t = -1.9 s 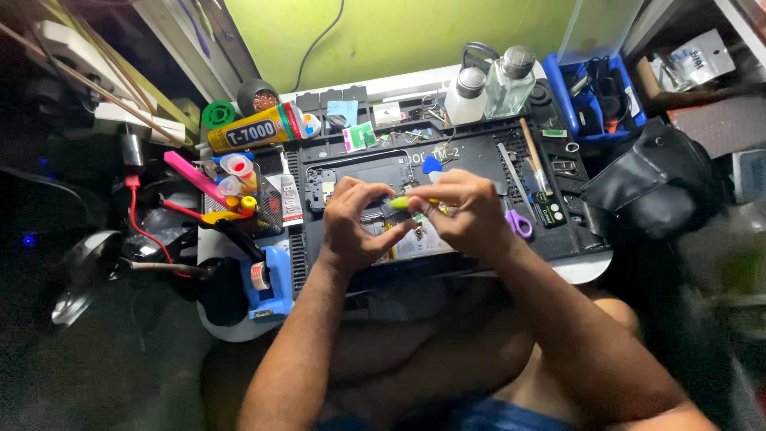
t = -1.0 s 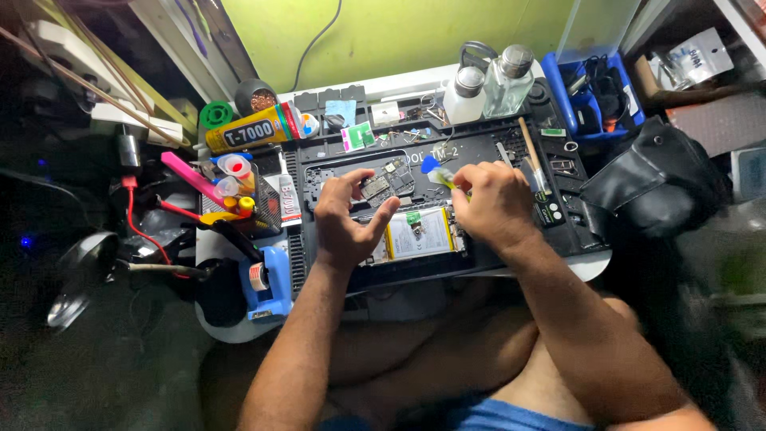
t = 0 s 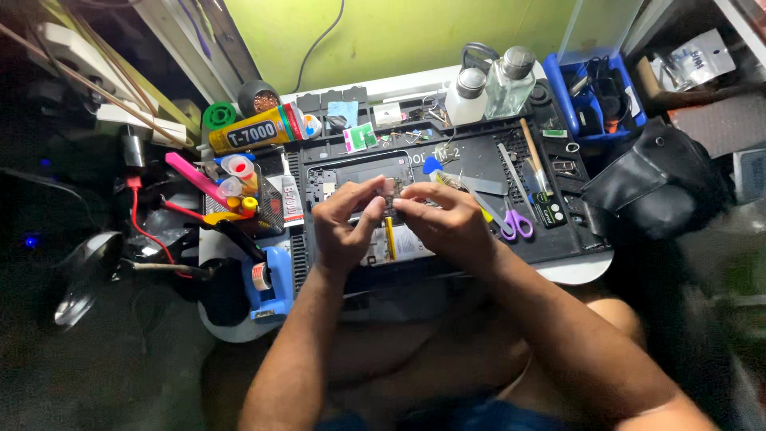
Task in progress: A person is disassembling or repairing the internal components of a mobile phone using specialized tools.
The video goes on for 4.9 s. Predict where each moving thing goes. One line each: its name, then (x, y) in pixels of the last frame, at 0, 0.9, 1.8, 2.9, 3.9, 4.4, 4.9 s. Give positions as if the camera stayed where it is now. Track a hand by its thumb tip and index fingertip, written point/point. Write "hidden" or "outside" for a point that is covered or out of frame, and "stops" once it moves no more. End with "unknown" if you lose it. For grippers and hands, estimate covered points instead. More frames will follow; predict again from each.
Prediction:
black phone circuit board: (389, 201) (383, 182) (371, 189) (371, 190) (380, 203) stops
left hand: (383, 200)/(384, 176) (377, 198)/(363, 162) (380, 199)/(354, 171) (379, 196)/(371, 178) (385, 207)/(382, 190) stops
right hand: (404, 207)/(394, 207) (421, 239)/(423, 238) (423, 240)/(424, 239) (407, 188)/(401, 184) (400, 210)/(400, 159) stops

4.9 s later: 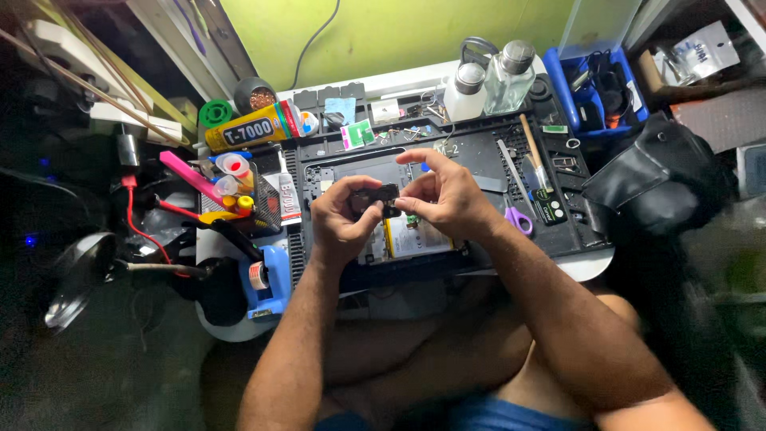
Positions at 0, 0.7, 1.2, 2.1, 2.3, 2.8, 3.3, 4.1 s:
left hand: (379, 204)/(378, 188) (384, 206)/(381, 188) (384, 208)/(377, 190) (383, 212)/(375, 195) (382, 212)/(375, 198) (379, 198)/(370, 168) (378, 193)/(368, 180) (382, 194)/(375, 177)
right hand: (397, 204)/(395, 157) (398, 205)/(394, 161) (398, 208)/(393, 168) (392, 213)/(385, 191) (392, 214)/(386, 192) (422, 220)/(412, 209) (413, 208)/(405, 205) (400, 195)/(398, 188)

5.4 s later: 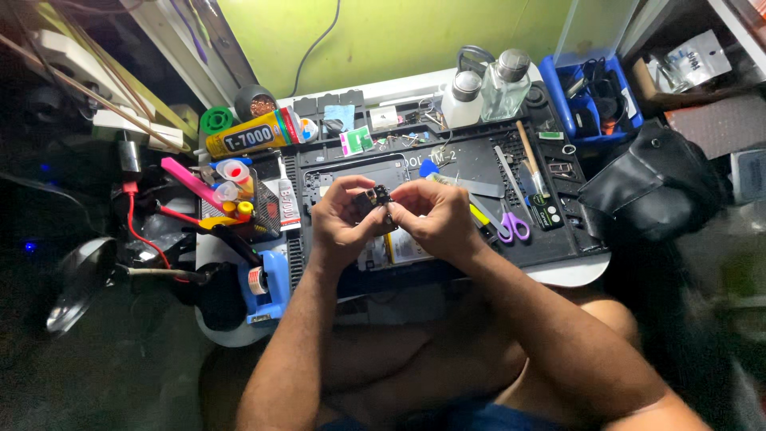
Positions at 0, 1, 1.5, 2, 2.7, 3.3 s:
left hand: (388, 209)/(374, 186) (384, 212)/(372, 188) (384, 211)/(372, 189) (386, 212)/(375, 189) (379, 199)/(368, 181) (369, 191)/(359, 173)
right hand: (387, 205)/(389, 198) (387, 210)/(382, 200) (387, 210)/(383, 198) (386, 209)/(383, 198) (407, 187)/(406, 172) (412, 195)/(407, 180)

